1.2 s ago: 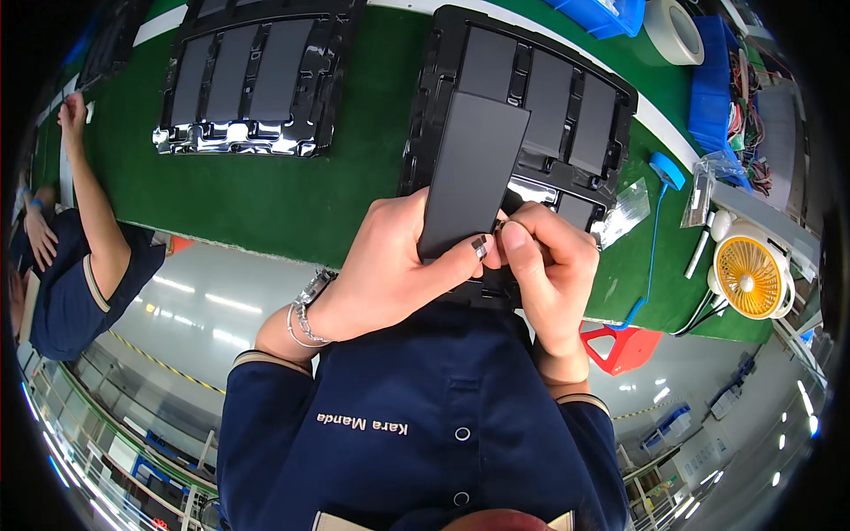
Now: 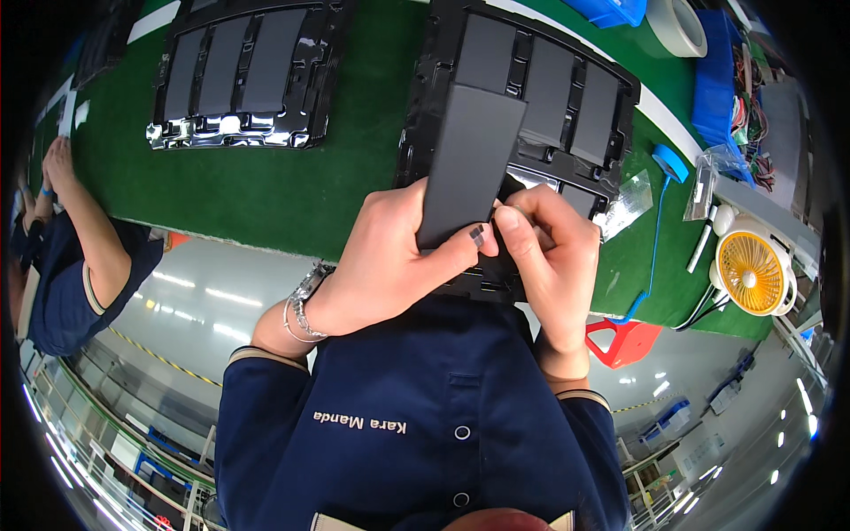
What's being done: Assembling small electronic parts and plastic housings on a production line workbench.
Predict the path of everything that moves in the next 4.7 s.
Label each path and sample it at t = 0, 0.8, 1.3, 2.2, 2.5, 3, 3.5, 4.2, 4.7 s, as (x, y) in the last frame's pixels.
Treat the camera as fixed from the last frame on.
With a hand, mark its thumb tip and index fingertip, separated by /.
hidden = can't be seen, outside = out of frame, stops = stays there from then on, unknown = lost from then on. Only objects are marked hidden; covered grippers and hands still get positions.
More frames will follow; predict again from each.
dark gray rectangular panel: (469, 166) (532, 216) (522, 233) (542, 212) stops
dark gray rectangular panel: (578, 203) (578, 203) (578, 203) (578, 203) (578, 203) (564, 209) (569, 228) (485, 185) (494, 180)
left hand: (471, 229)/(484, 209) (437, 233)/(459, 179) (456, 237)/(476, 187) (471, 252)/(535, 200) (481, 251)/(541, 193) (532, 276)/(563, 251) (575, 259)/(568, 174) (506, 251)/(524, 231) (490, 247)/(503, 229)
right hand: (503, 210)/(510, 224) (550, 200)/(558, 165) (527, 224)/(540, 216) (496, 260)/(504, 262) (512, 259)/(534, 267) (623, 255)/(609, 269) (621, 270)/(615, 278) (549, 245)/(543, 251) (519, 234)/(514, 242)

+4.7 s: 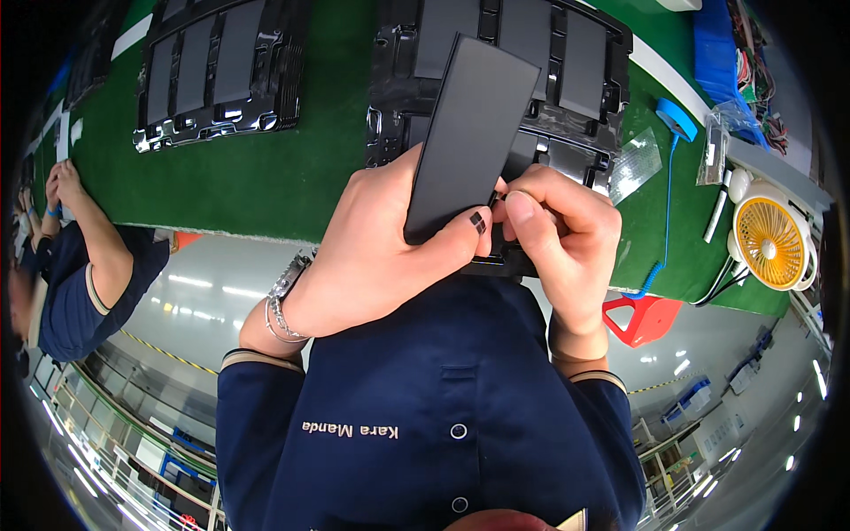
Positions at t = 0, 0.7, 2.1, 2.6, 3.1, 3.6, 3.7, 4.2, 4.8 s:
dark gray rectangular panel: (524, 167) (524, 167) (524, 167) (524, 167) (521, 199) (209, 71) (204, 69) (201, 73) (186, 59)
dark gray rectangular panel: (471, 139) (479, 143) (608, 174) (571, 185) (573, 204) (279, 54) (267, 55) (259, 59) (234, 46)
black plastic six-slot tray: (529, 122) (529, 122) (529, 122) (529, 122) (517, 107) (216, 18) (219, 20) (224, 21) (211, 7)
left hand: (471, 211)/(485, 191) (475, 211)/(486, 194) (390, 157)/(368, 84) (367, 157)/(360, 86) (390, 173)/(348, 82) (128, 96)/(130, 60) (138, 89)/(140, 59) (148, 88)/(138, 72) (469, 195)/(502, 97)
right hand: (505, 197)/(502, 206) (503, 197)/(498, 209) (630, 161)/(637, 128) (580, 160)/(589, 128) (581, 199)/(601, 168) (605, 179)/(608, 153) (597, 173)/(601, 147) (562, 160)/(561, 149) (484, 199)/(489, 199)

